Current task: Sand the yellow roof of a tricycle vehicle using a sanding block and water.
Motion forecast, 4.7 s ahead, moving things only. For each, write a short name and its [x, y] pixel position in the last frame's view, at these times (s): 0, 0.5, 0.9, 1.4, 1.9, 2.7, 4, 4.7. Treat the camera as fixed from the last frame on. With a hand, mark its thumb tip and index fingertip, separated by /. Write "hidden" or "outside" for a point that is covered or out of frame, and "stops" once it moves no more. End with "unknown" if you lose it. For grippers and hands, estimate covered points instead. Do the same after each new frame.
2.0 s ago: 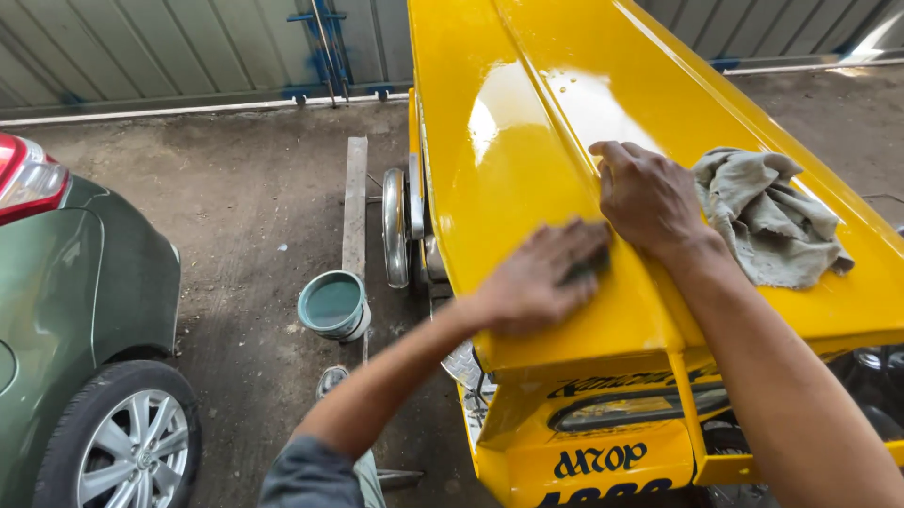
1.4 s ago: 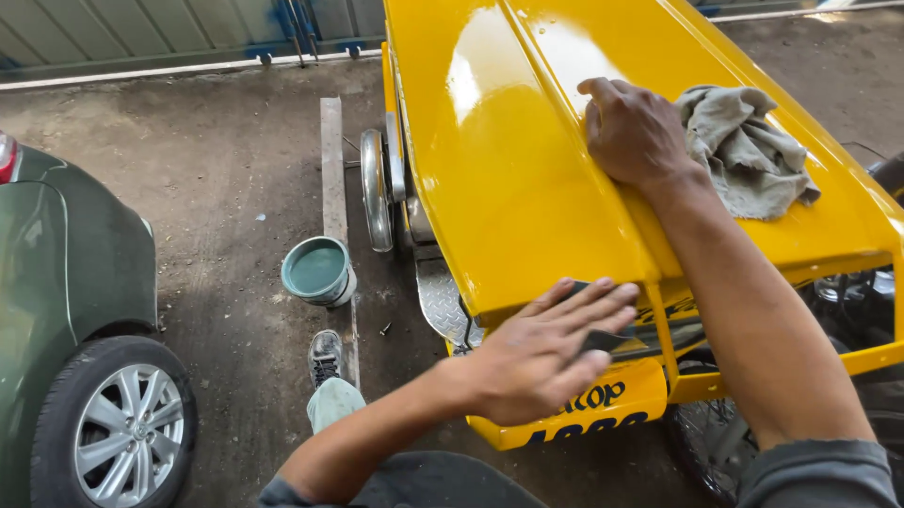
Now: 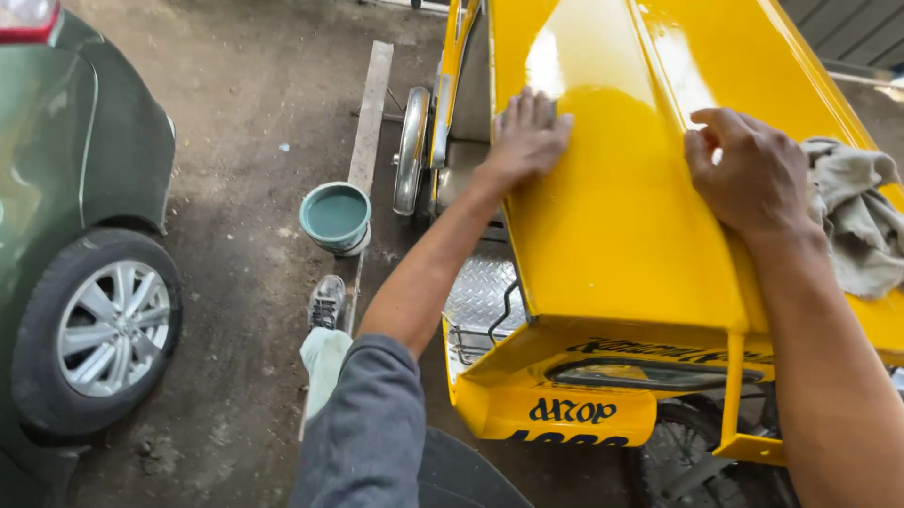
dark teal sanding block: [537, 113] [542, 83] [598, 131] [633, 121] [648, 141] [607, 273] [561, 187] [509, 60]
left hand: [578, 135]/[554, 102] [585, 99]/[559, 62] [615, 145]/[610, 99] [647, 139]/[636, 104] [659, 170]/[654, 132] [631, 293]/[621, 225] [557, 207]/[582, 166] [523, 83]/[512, 47]
right hand: [691, 135]/[696, 128] [691, 146]/[704, 135] [683, 150]/[699, 143] [695, 166]/[712, 162] [702, 162]/[720, 157] unknown

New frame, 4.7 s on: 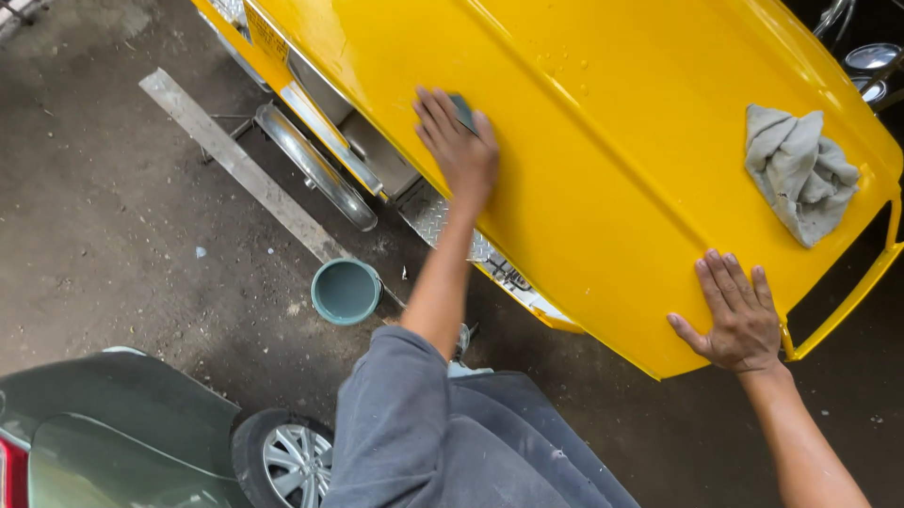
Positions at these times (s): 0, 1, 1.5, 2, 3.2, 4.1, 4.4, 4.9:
dark teal sanding block: [458, 116] [487, 193] [306, 164] [383, 257] [414, 112] [459, 165] [535, 217] [482, 148]
left hand: [492, 129]/[450, 101] [496, 212]/[472, 167] [314, 178]/[326, 148] [371, 245]/[391, 246] [402, 75]/[423, 64] [405, 80]/[445, 56] [415, 84]/[454, 54] [423, 111]/[467, 85]
right hand: [671, 316]/[700, 264] [616, 291]/[676, 266] [452, 204]/[515, 199] [370, 266]/[408, 243] [398, 113]/[418, 126] [460, 155]/[490, 195] [515, 184]/[542, 232] [474, 136]/[509, 173]

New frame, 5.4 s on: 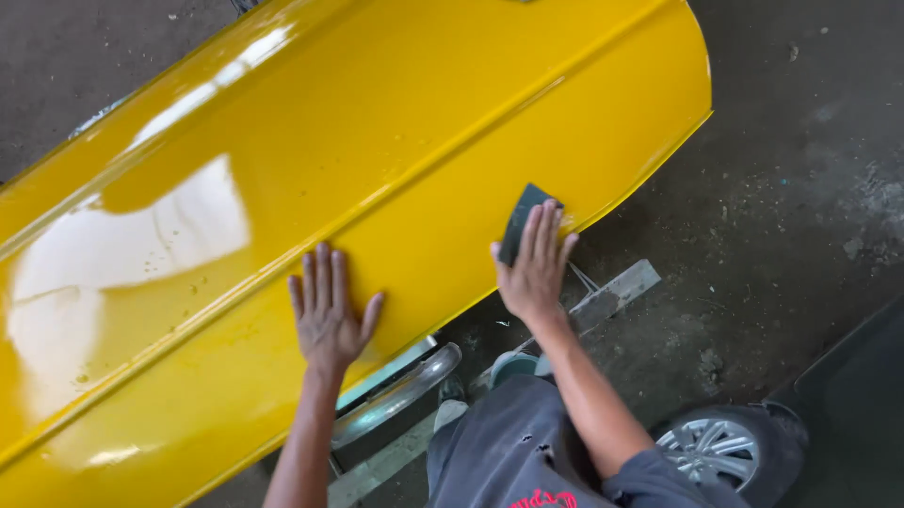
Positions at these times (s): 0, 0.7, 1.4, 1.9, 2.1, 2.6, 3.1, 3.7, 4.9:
dark teal sanding block: [528, 222] [557, 165] [427, 252] [482, 183] [370, 255] [359, 297] [375, 268] [427, 196] [418, 202]
left hand: [376, 297]/[330, 255] [385, 287]/[338, 249] [336, 318]/[306, 286] [275, 358]/[237, 326] [277, 360]/[238, 328] [284, 369]/[250, 332] [278, 376]/[253, 327] [283, 369]/[257, 324] [270, 354]/[257, 313]
right hand: [520, 228]/[564, 189] [517, 195]/[562, 168] [419, 275]/[432, 228] [451, 222]/[475, 183] [376, 264]/[396, 225] [360, 318]/[384, 271] [363, 281]/[392, 239] [383, 220]/[429, 194] [383, 220]/[430, 189]

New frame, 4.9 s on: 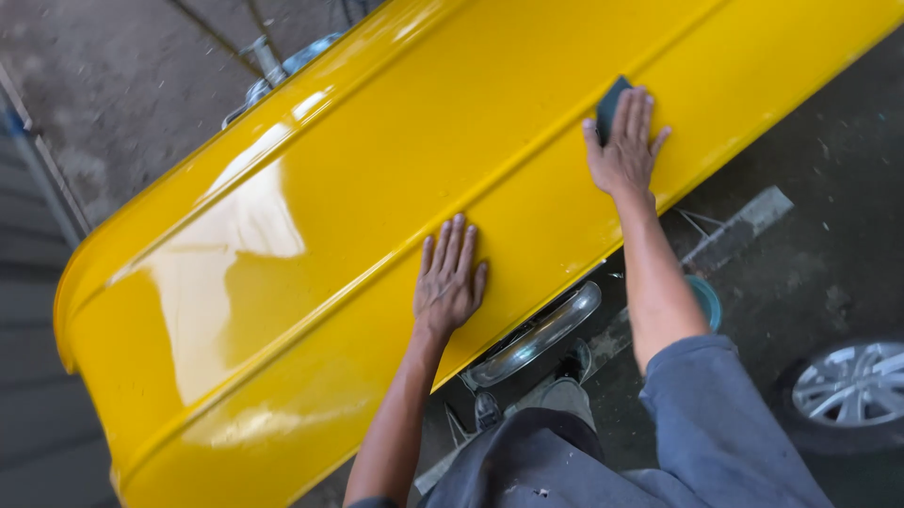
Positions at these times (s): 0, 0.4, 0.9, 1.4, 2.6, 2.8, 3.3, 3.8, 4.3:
dark teal sanding block: [613, 109] [646, 110] [620, 149] [561, 186] [662, 155] [557, 237] [605, 195] [666, 148] [692, 119]
left hand: [483, 263]/[469, 225] [479, 266]/[468, 229] [472, 270]/[463, 236] [468, 263]/[457, 228] [469, 261]/[458, 226] [469, 257]/[458, 223] [465, 257]/[455, 222] stops
right hand: [577, 131]/[622, 96] [600, 131]/[648, 102] [578, 174]/[623, 146] [541, 196]/[586, 162] [620, 164]/[673, 150] [537, 242]/[589, 218] [580, 202]/[630, 180] [628, 158]/[680, 143] [652, 125]/[703, 113]

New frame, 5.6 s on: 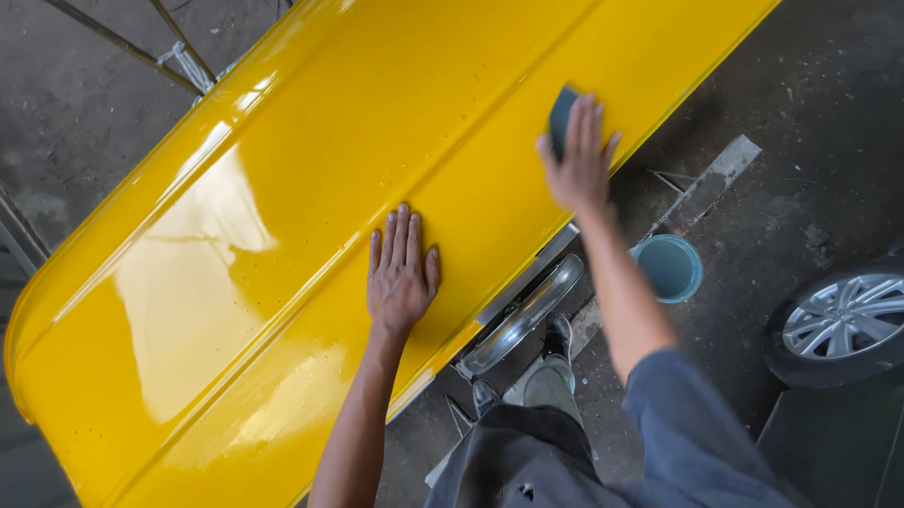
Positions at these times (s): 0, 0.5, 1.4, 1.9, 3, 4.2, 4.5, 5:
dark teal sanding block: [566, 120] [582, 77] [609, 55] [634, 62] [546, 171] [677, 126] [593, 212] [595, 203]
left hand: [433, 250]/[412, 215] [426, 250]/[414, 212] [438, 237]/[425, 207] [457, 261]/[420, 240] [488, 229]/[441, 218] [476, 244]/[432, 250] [486, 240]/[441, 247] [492, 234]/[444, 243]
right hand: [535, 150]/[574, 109] [540, 105]/[585, 67] [567, 101]/[600, 57] [597, 111]/[623, 63] [576, 177]/[552, 158] [698, 151]/[658, 152] [633, 214]/[592, 214] [635, 208]/[590, 211]

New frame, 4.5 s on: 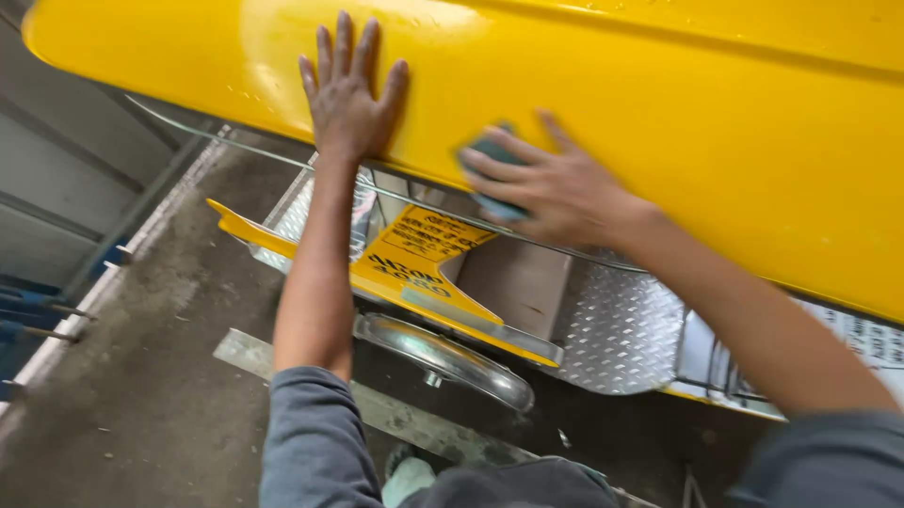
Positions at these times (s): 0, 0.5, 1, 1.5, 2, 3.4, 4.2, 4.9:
dark teal sanding block: [494, 175] [510, 177] [718, 70] outside outside [737, 447] [692, 440] [720, 428]
left hand: [400, 64]/[368, 18] [404, 57]/[368, 9] [412, 46]/outside [414, 40]/outside [425, 35]/outside outside outside [554, 85]/[491, 21]
right hand: [516, 228]/[495, 182] [531, 236]/[498, 178] [659, 127]/[675, 70] [829, 70]/[862, 28] outside [753, 471]/[748, 455] [719, 444]/[696, 437] [730, 438]/[742, 442]

